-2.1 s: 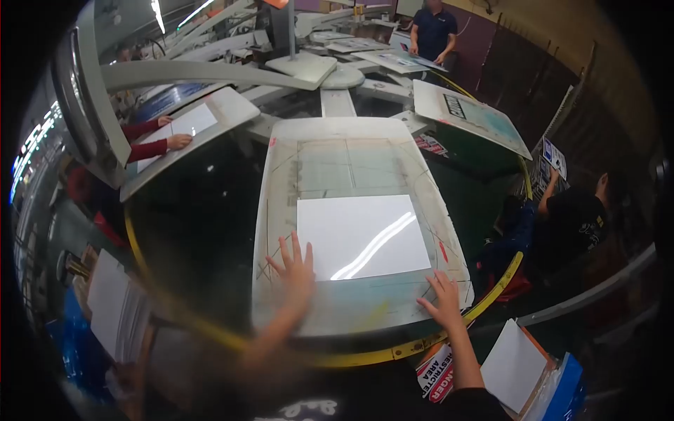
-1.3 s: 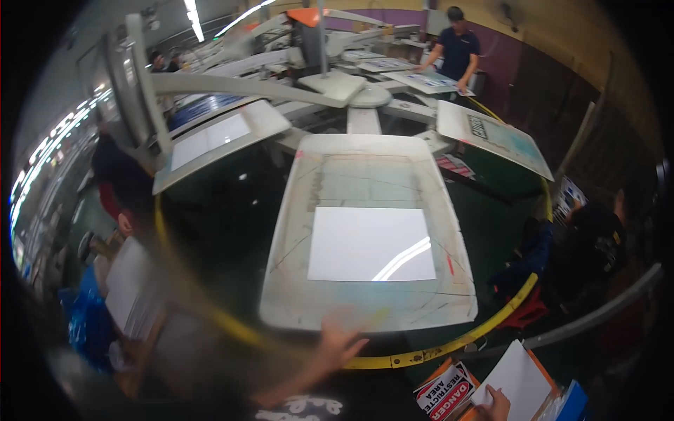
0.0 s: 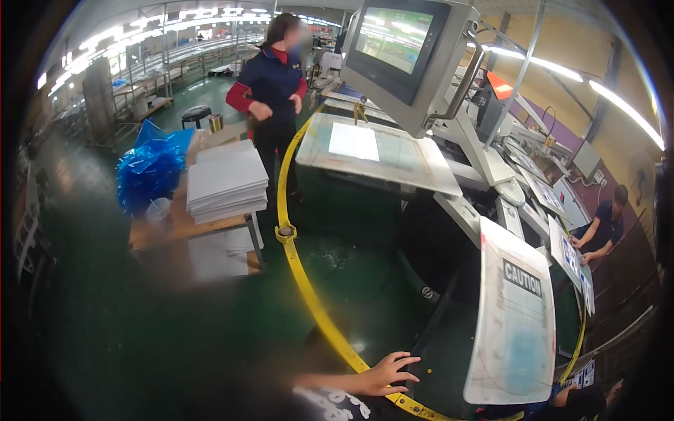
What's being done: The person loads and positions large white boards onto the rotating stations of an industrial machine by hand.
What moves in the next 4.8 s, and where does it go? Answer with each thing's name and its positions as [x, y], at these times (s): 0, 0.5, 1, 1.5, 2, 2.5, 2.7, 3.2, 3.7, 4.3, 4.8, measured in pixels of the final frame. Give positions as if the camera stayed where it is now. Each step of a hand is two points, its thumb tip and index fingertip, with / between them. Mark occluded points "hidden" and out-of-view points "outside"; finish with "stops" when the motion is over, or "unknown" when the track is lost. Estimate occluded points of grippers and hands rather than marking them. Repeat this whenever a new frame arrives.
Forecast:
glossy white board: hidden hidden outside [528, 341] [487, 277] [479, 275] [477, 274] [477, 272] [476, 282] [476, 287] [421, 146]

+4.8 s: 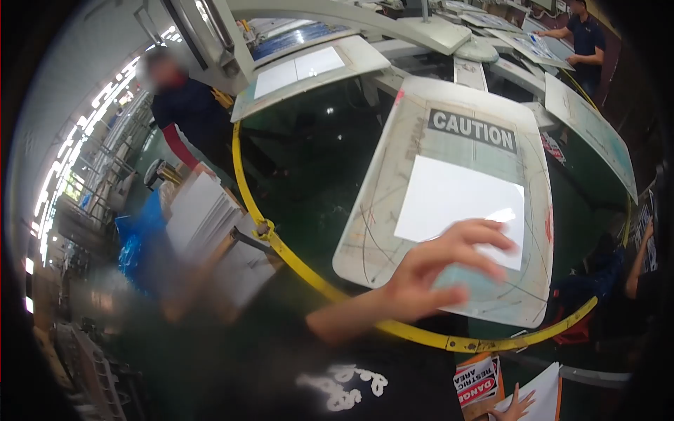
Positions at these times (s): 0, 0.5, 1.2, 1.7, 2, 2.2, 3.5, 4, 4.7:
glossy white board: [535, 398] [535, 398] outside hidden [558, 326] [513, 250] [442, 200] [440, 197] [485, 208]
left hand: [468, 289]/[486, 264] outside [505, 407]/[526, 381] [525, 414]/[543, 386] [490, 319]/[496, 295] [445, 260]/[447, 241] [414, 224]/[409, 195] stops
right hand: [502, 401]/[521, 387] [500, 415]/[515, 406] outside/[511, 418] outside [516, 362]/[561, 344] [557, 320]/[583, 312] [510, 254]/[529, 252] [513, 254]/[529, 254] [504, 272]/[521, 258]

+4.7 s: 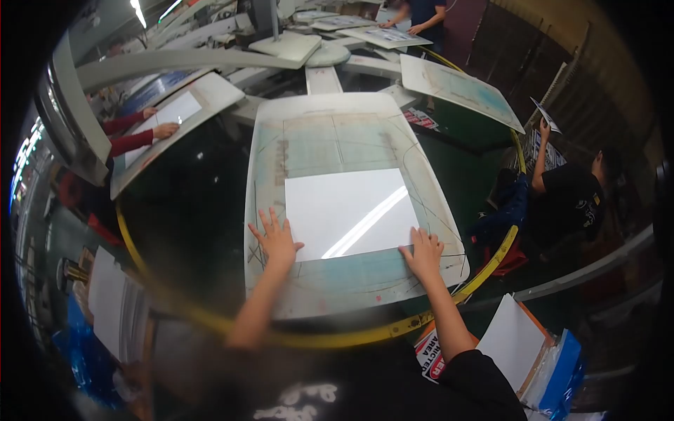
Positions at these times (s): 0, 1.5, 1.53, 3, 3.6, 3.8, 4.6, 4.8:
glossy white board: [351, 213] [313, 247] [313, 247] [313, 247] hidden hidden hidden hidden
glossy white board: [511, 343] [518, 346] [535, 350] [374, 242] [346, 207] [343, 210] stops
left hand: [301, 245]/[285, 219] [397, 356]/[402, 342] [401, 357]/[407, 343] [321, 279]/[313, 255] [299, 238]/[289, 219] [297, 243]/[286, 225] stops
right hand: [404, 251]/[415, 233] [524, 382]/[533, 371] [528, 382]/[536, 372] [444, 266]/[460, 260] [408, 226]/[431, 220] [404, 229]/[427, 222] stops

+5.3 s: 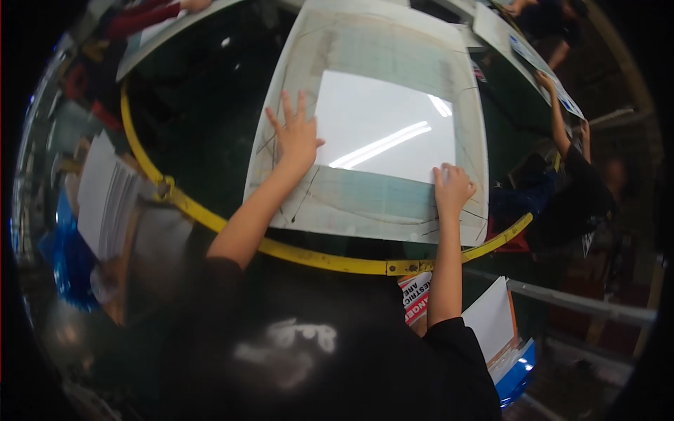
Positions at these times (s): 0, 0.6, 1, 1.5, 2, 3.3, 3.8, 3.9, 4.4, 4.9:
glossy white board: [489, 319] [489, 319] [489, 319] [487, 328] [488, 330] [463, 229] [428, 134] [410, 121] [387, 118] [381, 119]
left hand: [319, 139]/[314, 122] [379, 265]/[382, 251] [391, 300]/[396, 287] [393, 300]/[397, 287] [409, 309]/[412, 296] [397, 287]/[405, 240] [361, 169]/[356, 130] [348, 150]/[341, 115] [324, 147]/[314, 118] [319, 146]/[311, 120]
right hand: [436, 175]/[445, 171] [443, 342]/[458, 321] [458, 335]/[459, 327] [456, 339]/[466, 330] [459, 340]/[463, 334] [508, 297]/[535, 291] [480, 197]/[501, 191] [467, 178]/[492, 173] [443, 159]/[473, 155] [438, 161]/[466, 155]

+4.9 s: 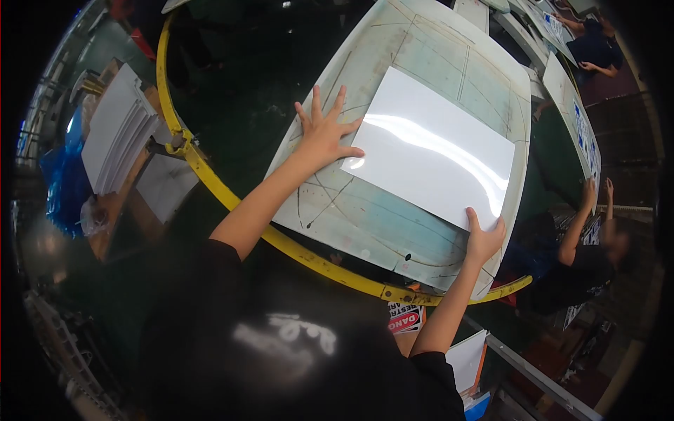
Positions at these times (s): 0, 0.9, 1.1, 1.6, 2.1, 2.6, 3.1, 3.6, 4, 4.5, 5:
glossy white board: [467, 361] [467, 361] [467, 361] [467, 361] [467, 361] [467, 361] [455, 370] [450, 386] [498, 390] [432, 283] [397, 288]
left hand: [360, 156]/[360, 125] [360, 157]/[363, 129] [361, 158]/[363, 129] [357, 156]/[360, 125] [330, 273]/[341, 266] [381, 309]/[397, 312] [380, 330]/[390, 333] [385, 340]/[394, 342] outside/[457, 385] [290, 375]/[331, 326] [238, 320]/[255, 289]
right hand: [472, 211]/[500, 214] [464, 212]/[492, 219] [462, 211]/[491, 219] [461, 218]/[479, 213] [418, 366]/[440, 359] [420, 372]/[433, 367] [420, 376]/[429, 373] [450, 416]/[450, 414] outside/[445, 418] [402, 386]/[472, 392] [468, 384]/[494, 354]

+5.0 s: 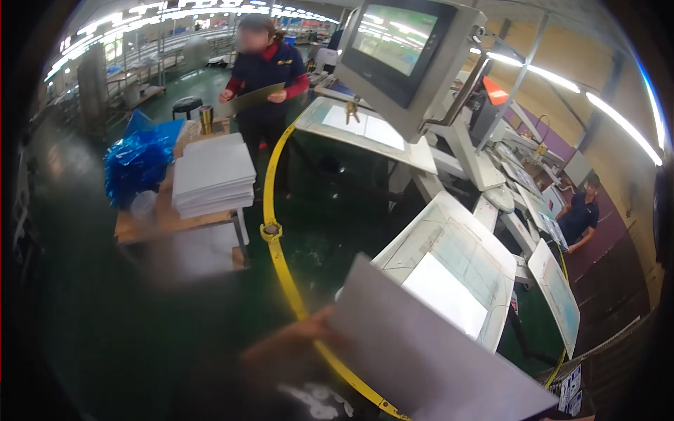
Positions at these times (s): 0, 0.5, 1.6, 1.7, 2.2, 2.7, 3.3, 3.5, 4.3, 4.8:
glossy white board: [427, 353] [402, 377] [380, 363] [352, 347] [396, 297] [393, 300] [408, 286] [414, 283] [449, 311] [442, 308]
clear plastic cup with green straw: [144, 207] [144, 207] [144, 207] [144, 207] [144, 207] [145, 208] [198, 273] [223, 286] [272, 325] [263, 317]
left hand: [344, 334]/[356, 323] [339, 313]/[386, 329] [324, 302]/[321, 329] [291, 290]/[293, 318] [149, 209]/[152, 215] [144, 210]/[143, 213] [182, 282]/[177, 271] [195, 309]/[188, 305] [215, 372]/[214, 368] [224, 364]/[225, 359]
right hand: outside/[488, 409] [470, 418]/[477, 404] [415, 398]/[416, 388] [391, 399]/[392, 388] [397, 369]/[403, 368] [396, 358]/[403, 355] [407, 356]/[412, 350] [410, 368]/[417, 357] [441, 391]/[435, 378] [440, 386]/[433, 376]

